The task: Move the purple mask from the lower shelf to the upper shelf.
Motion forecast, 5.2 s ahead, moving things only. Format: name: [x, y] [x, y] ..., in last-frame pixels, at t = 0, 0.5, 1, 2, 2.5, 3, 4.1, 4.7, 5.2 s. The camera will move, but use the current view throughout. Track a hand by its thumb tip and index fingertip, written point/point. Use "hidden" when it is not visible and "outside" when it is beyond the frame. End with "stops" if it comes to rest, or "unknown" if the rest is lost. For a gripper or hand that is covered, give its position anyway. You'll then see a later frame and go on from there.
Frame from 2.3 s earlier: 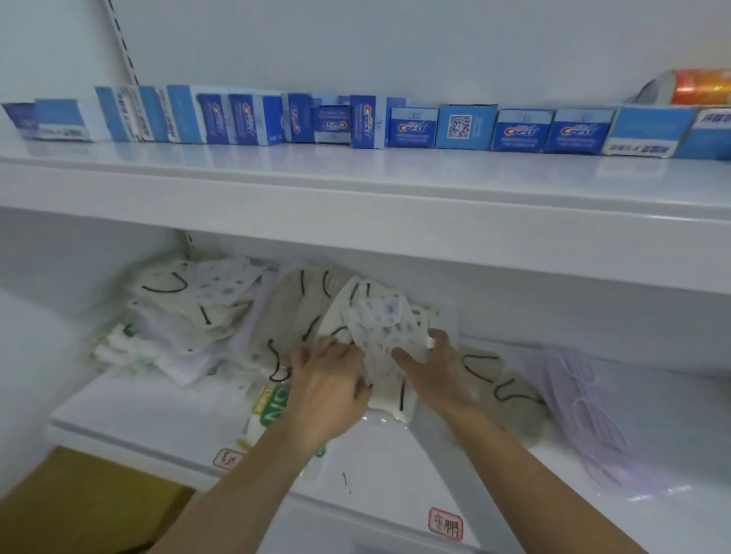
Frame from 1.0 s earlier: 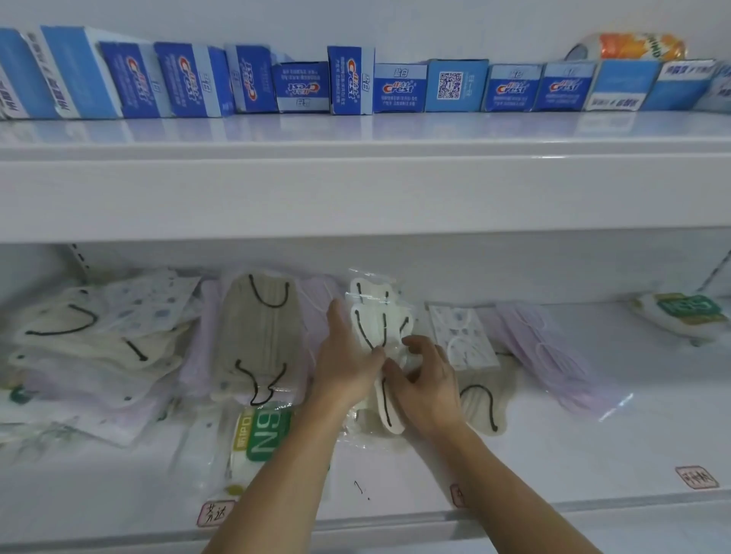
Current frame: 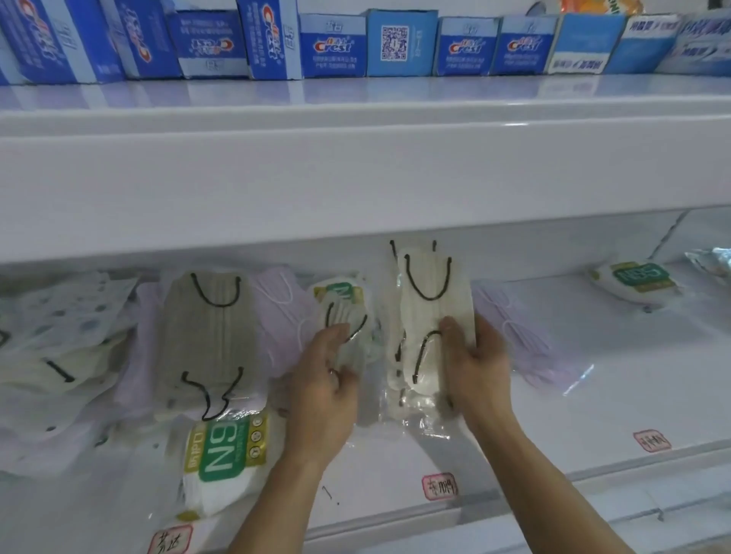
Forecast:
cream masks with black loops: [428, 326] [486, 320] [500, 326] stops
beige masks with black loops: [348, 348] [386, 373] [477, 385] [400, 350] [279, 356] [240, 364] [386, 382] outside outside
beige mask packet: [211, 340] [211, 340] [211, 340] [211, 340] [215, 329] [254, 363] hidden hidden hidden
left hand: [341, 371]/[350, 332] [357, 365]/[356, 299] [464, 365]/[435, 375] [409, 340]/[390, 308] [179, 335]/[175, 312] [227, 383]/[224, 334] [388, 390]/[374, 356] outside outside
right hand: [449, 322]/[445, 339] [507, 308]/[504, 316] [519, 311]/[533, 287] [450, 290]/[445, 282] [294, 312]/[324, 256] [264, 328]/[274, 319] [397, 352]/[404, 334] outside outside

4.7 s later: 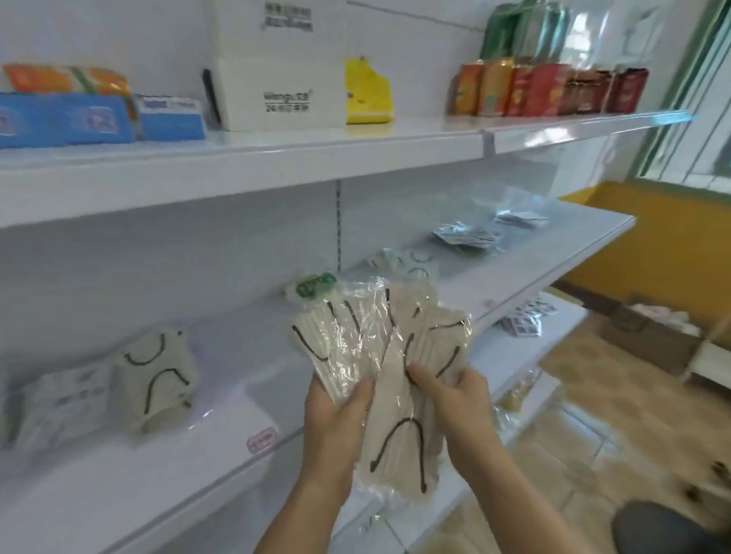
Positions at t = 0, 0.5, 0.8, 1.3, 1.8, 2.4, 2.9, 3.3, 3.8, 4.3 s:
cream masks with black loops: [158, 377] [158, 377] [158, 377] [158, 377] [158, 377] [158, 377] [158, 377] [138, 374] [96, 375] [189, 365]
beige masks with black loops: [388, 377] [530, 306] [560, 267] [518, 224] [504, 215] hidden hidden hidden hidden hidden
left hand: [373, 378]/[360, 354] [505, 312]/[504, 302] [540, 272]/[530, 263] [499, 230]/[483, 232] [455, 240]/[435, 234] [338, 354]/[306, 338] [133, 502]/[84, 487] [99, 433]/[82, 417] [21, 422]/[19, 414] [141, 389]/[132, 371]
right hand: [414, 365]/[417, 363] [556, 306]/[551, 313] [578, 269]/[577, 281] [527, 228]/[533, 227] [496, 237]/[493, 221] [381, 325]/[365, 298] [205, 392]/[194, 361] [145, 384]/[147, 364] [105, 382]/[117, 336] [201, 376]/[207, 370]

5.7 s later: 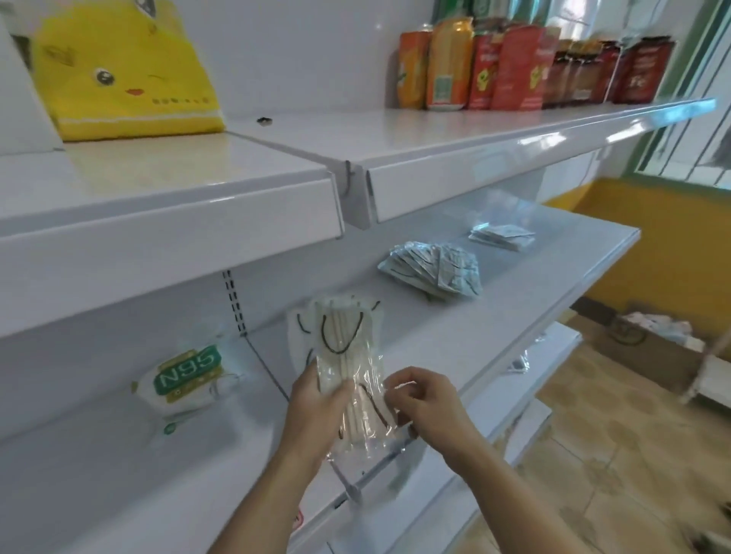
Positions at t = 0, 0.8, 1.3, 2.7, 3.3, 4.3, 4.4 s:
cream masks with black loops: [348, 371] [330, 334] [330, 334] hidden hidden hidden hidden
left hand: [357, 373]/[349, 360] [306, 406]/[315, 382] outside outside unknown
right hand: [391, 399]/[386, 396] [374, 344]/[370, 334] outside outside outside outside outside

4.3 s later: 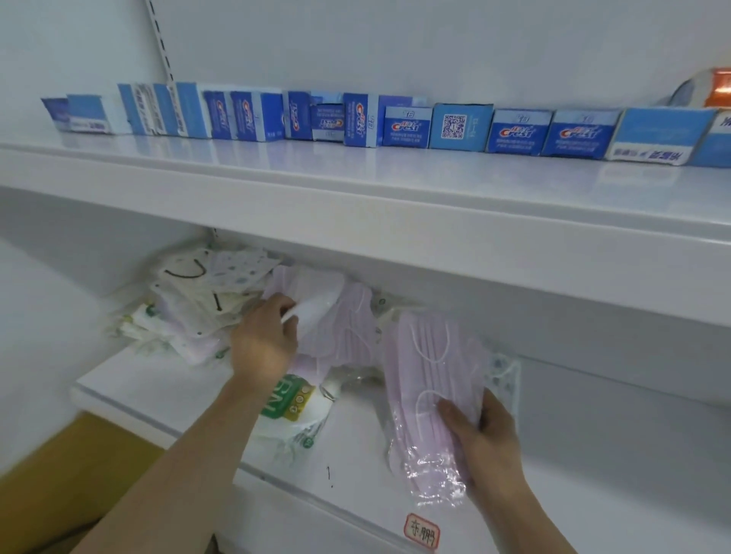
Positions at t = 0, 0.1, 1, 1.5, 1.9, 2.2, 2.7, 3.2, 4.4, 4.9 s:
bunch of purple masks: [432, 394] [433, 396] [457, 385] [448, 394] [377, 350] [359, 347] [379, 364] [399, 369] [455, 424] [483, 444]
pale purple mask packet: [314, 311] [316, 310] [311, 325] [309, 309] [278, 309] [326, 341] hidden hidden hidden hidden
left hand: [289, 320]/[288, 312] [288, 305]/[290, 300] [406, 428]/[425, 436] [313, 341]/[305, 343] [260, 321]/[261, 321] [302, 356]/[312, 341] [299, 336]/[300, 322] [346, 345]/[337, 330] [390, 381]/[400, 373] [423, 386]/[422, 373]
right hand: [435, 403]/[447, 389] [436, 403]/[448, 390] [464, 406]/[453, 390] [464, 410]/[457, 391] [382, 360]/[378, 356] [365, 355]/[361, 345] [381, 362]/[396, 351] [403, 372]/[416, 356] [463, 423]/[470, 406] [499, 436]/[517, 422]

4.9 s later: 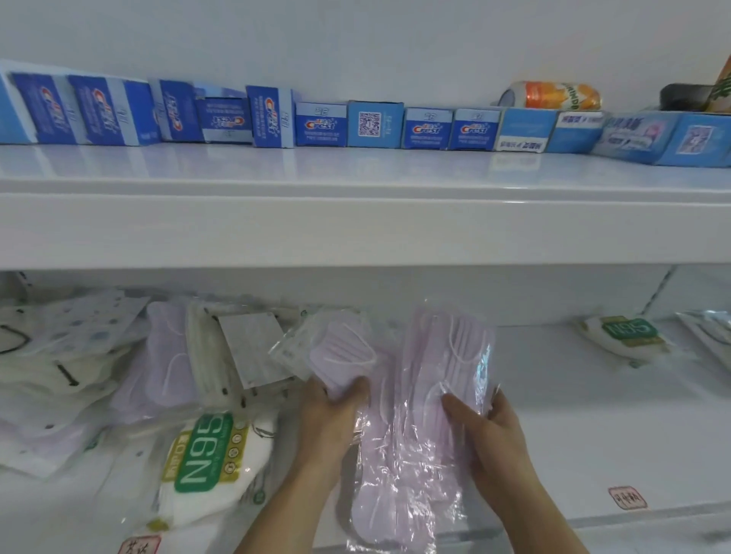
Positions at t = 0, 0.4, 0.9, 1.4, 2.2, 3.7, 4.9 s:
bunch of purple masks: [434, 417] [454, 418] [478, 384] [604, 417] outside outside outside
white patterned masks in clear wrap: [303, 343] [334, 356] [367, 358] [348, 374] stops
left hand: [367, 385]/[363, 373] [429, 375]/[426, 374] [389, 362]/[352, 332] [655, 423]/[615, 389] outside outside outside
right hand: [442, 404]/[451, 386] [475, 400]/[472, 376] [515, 382]/[503, 367] [653, 409]/[659, 391] outside outside outside

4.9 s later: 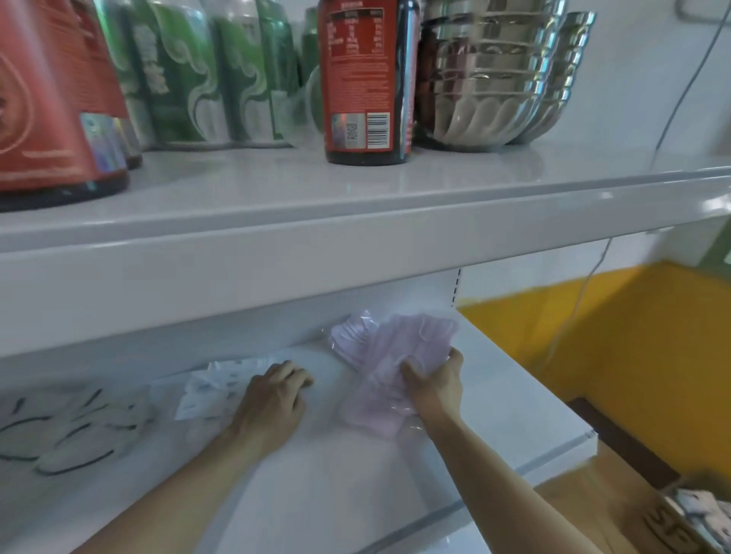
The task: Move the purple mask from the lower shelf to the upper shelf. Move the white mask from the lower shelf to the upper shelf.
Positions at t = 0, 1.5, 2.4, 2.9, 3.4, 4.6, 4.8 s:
beige masks with black loops: [74, 432] outside outside [250, 371] [250, 371] hidden hidden
bunch of purple masks: [394, 366] [347, 353] [347, 353] hidden hidden hidden hidden
left hand: [296, 399]/[307, 391] outside outside outside unknown
right hand: [410, 362]/[438, 351] outside outside outside unknown

